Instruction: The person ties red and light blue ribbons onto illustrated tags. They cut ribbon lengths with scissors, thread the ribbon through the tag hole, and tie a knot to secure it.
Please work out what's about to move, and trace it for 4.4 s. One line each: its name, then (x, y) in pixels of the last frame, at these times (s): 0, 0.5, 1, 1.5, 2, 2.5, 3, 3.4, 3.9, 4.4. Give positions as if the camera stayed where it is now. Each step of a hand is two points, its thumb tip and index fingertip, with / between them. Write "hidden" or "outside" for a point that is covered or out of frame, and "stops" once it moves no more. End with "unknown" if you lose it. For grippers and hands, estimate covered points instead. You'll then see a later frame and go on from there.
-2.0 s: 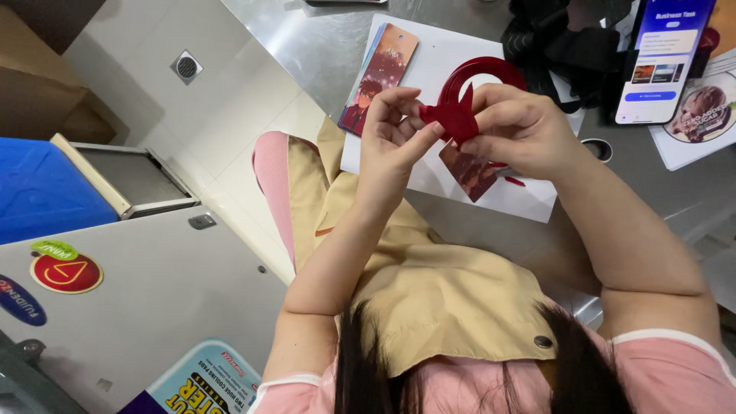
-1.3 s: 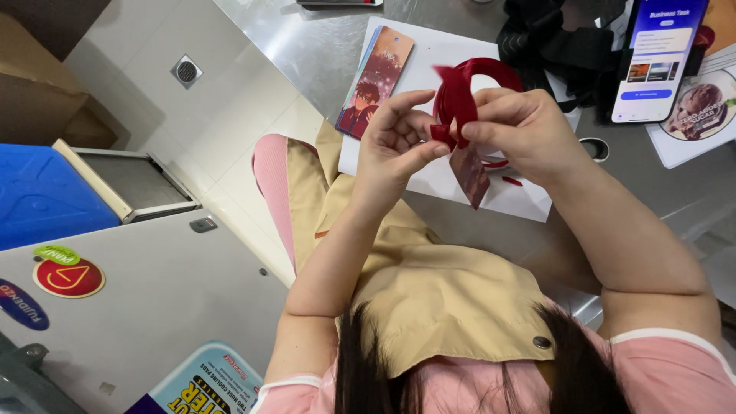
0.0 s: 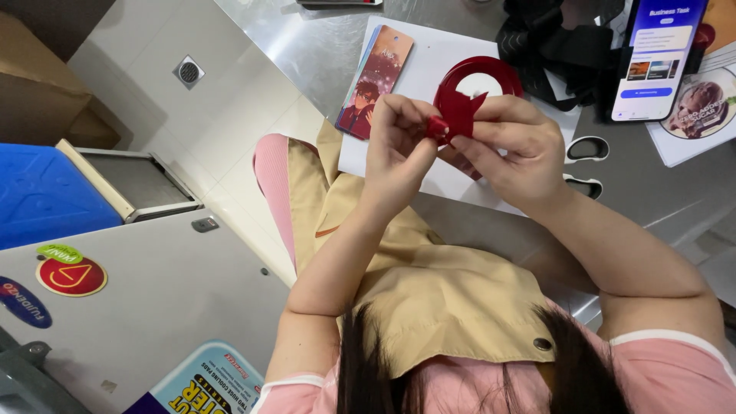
red-orange illustrated tag: (462, 161) (465, 165) (450, 159) (469, 137) (462, 147) (454, 157) (447, 166) (457, 163) stops
red ribbon piece: (455, 116) (455, 122) (450, 139) (452, 151) (472, 155) (469, 147) (449, 134) (426, 110) (426, 86) (423, 82)
left hand: (432, 140)/(416, 120) (438, 145)/(449, 147) (430, 146)/(448, 137) (452, 161)/(455, 152) (470, 169)/(470, 155) (454, 150)/(462, 143) (430, 124)/(436, 108) (403, 87)/(404, 76) (417, 84)/(389, 16) (436, 85)/(417, 87)
right hand: (460, 138)/(462, 135) (453, 141)/(457, 137) (477, 141)/(481, 158) (474, 148)/(494, 162) (474, 146)/(505, 161) (465, 145)/(490, 157) (468, 183)/(449, 84) (444, 159)/(436, 136) (445, 148)/(441, 118) (442, 143)/(449, 129)

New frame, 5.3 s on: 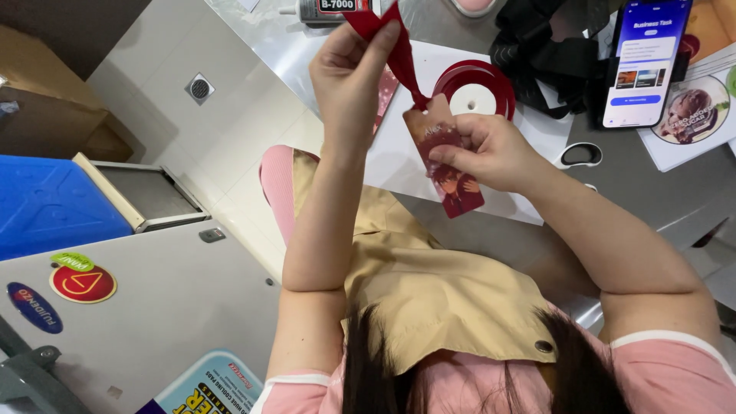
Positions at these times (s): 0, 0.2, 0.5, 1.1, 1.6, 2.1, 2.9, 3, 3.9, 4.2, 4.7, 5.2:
red-orange illustrated tag: (443, 156) (444, 157) (438, 137) (387, 111) (411, 138) (412, 109) stops
red ribbon piece: (397, 52) (399, 51) (422, 44) (398, 16) (430, 10) (424, 32) stops
red ribbon spool: (473, 102) (473, 102) (473, 102) (468, 104) (510, 105) (513, 98) (466, 101) (468, 108) (472, 102) stops
left hand: (392, 31)/(392, 23) (394, 26)/(396, 27) (407, 53)/(411, 29) (398, 64)/(389, 44) (438, 91)/(436, 43) (486, 146)/(472, 70) (453, 103)/(443, 64) (455, 109)/(446, 67) (488, 132)/(505, 176) (456, 127)/(497, 124) (475, 134)/(474, 103) (431, 113)/(450, 92)
right hand: (433, 153)/(428, 150) (434, 156)/(444, 158) (433, 137)/(433, 132) (462, 161)/(458, 69) (502, 148)/(505, 68) (487, 149)/(536, 45) (504, 135)/(504, 82) (513, 126)/(507, 86) (541, 111)/(587, 45) (485, 167)/(526, 94) (454, 185)/(459, 174) (478, 183)/(472, 189)

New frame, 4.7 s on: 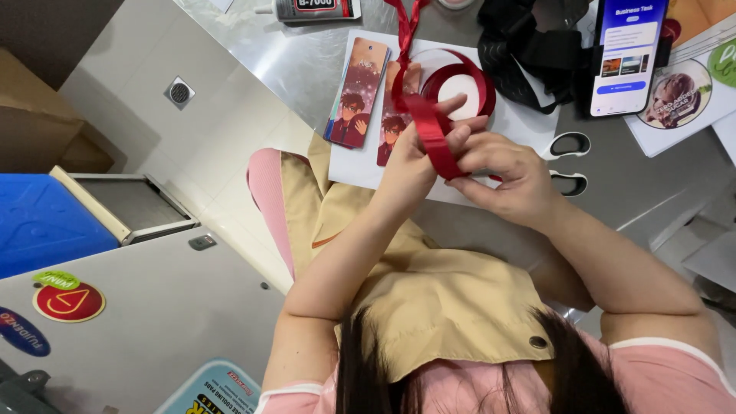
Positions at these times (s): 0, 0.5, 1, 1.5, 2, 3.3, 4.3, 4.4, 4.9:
left hand: (465, 130)/(462, 98) (420, 111)/(437, 87) (403, 112)/(454, 117) (434, 116)/(455, 108) (487, 179)/(479, 159) (471, 150)/(474, 138) (453, 140)/(455, 140) (446, 138)/(447, 141) (425, 134)/(431, 130)
right hand: (446, 183)/(452, 172) (471, 181)/(465, 187) (442, 188)/(451, 199) (437, 202)/(446, 198) (469, 163)/(474, 158) (479, 129)/(480, 128) (500, 119)/(504, 108) (536, 139)/(537, 125) (570, 194)/(561, 145)

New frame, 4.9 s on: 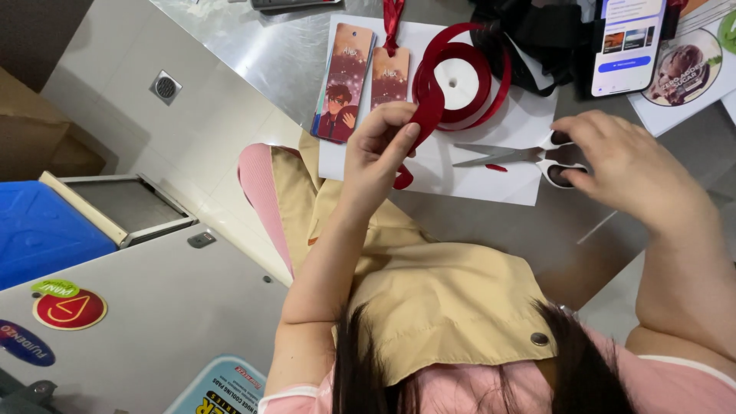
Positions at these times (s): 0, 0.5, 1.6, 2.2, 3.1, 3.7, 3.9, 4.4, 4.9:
white-handled scissors: (534, 154) (554, 157) (472, 171) (470, 169) (470, 174) (471, 176) (472, 178) (480, 178) (478, 177)
red ribbon piece: hidden hidden hidden hidden hidden (430, 152) (435, 157) (444, 170) (445, 168)
left hand: (413, 126)/(419, 122) (395, 131)/(397, 132) (438, 141)/(437, 137) (430, 141)/(432, 137) (430, 144)/(430, 141) (431, 145)/(431, 143) (440, 153)/(440, 147) (452, 165)/(451, 158) (451, 164)/(451, 157)
right hand: (570, 179)/(559, 127) (591, 187)/(577, 146) (477, 219)/(455, 183) (476, 214)/(461, 189) (470, 215)/(462, 195) (473, 218)/(463, 201) (483, 224)/(464, 201) (494, 233)/(464, 204) (486, 227)/(464, 201)

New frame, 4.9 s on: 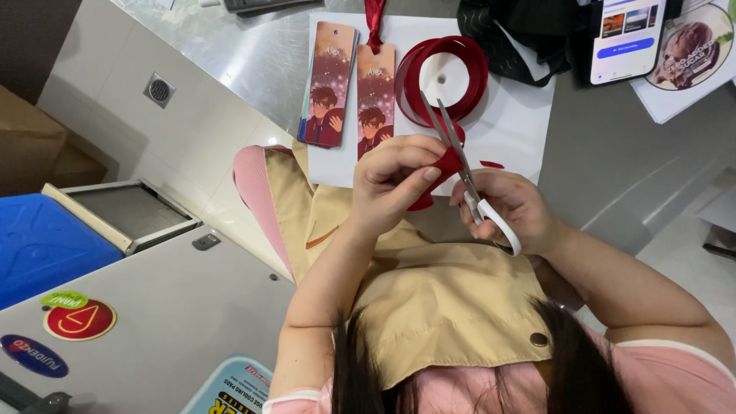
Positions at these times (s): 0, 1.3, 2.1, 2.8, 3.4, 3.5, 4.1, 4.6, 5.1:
white-handled scissors: (469, 184) (547, 120) (554, 120) stops
red ribbon piece: (435, 175) (351, 144) (417, 150) (411, 147) (390, 126) (395, 124) (397, 125) (408, 118) (446, 101)
red-orange illustrated tag: (331, 84) (331, 84) (331, 84) (331, 84) (331, 84) (331, 84) (331, 84) (331, 84) (331, 67)
left hand: (441, 170)/(441, 163) (349, 137)/(336, 124) (384, 153)/(395, 117) (389, 142)/(377, 136) (382, 131)/(380, 128) (380, 130)/(383, 130) (411, 150)/(400, 145) (411, 150)/(400, 143) (343, 65)/(315, 42)
right hand: (481, 234)/(459, 205) (570, 149)/(580, 112) (417, 163)/(416, 164) (425, 149)/(427, 140) (399, 169)/(406, 163) (406, 161)/(416, 157) (402, 169)/(407, 161) (403, 171)/(404, 164) (429, 146)/(427, 126)

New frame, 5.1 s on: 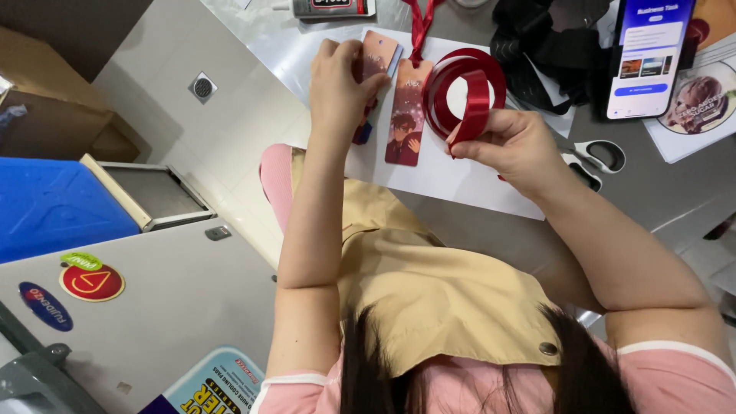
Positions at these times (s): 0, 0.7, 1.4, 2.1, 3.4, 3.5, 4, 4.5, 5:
red ribbon piece: (473, 115) (473, 115) (543, 107) (558, 114) (558, 113) (556, 117) (561, 149) (523, 168) (521, 172)
red-orange illustrated tag: (373, 76) (359, 74) (455, 180) (480, 194) (474, 180) (473, 177) (469, 189) (462, 192) (458, 197)
stack of blue illustrated tags: (374, 101) (374, 95) (358, 97) stops
left hand: (384, 77)/(362, 54) (365, 58)/(348, 54) (466, 161)/(454, 124) (447, 148)/(468, 148) (485, 160)/(483, 133) (484, 167)/(481, 133) (483, 173)/(485, 142) (478, 172)/(481, 147) (477, 171)/(483, 151)
right hand: (452, 153)/(453, 136) (454, 150)/(456, 130) (481, 146)/(491, 133) (492, 140)/(506, 139) (488, 134)/(507, 130) (488, 139)/(505, 134) (493, 149)/(509, 153) (486, 170)/(495, 156) (487, 166)/(494, 162)

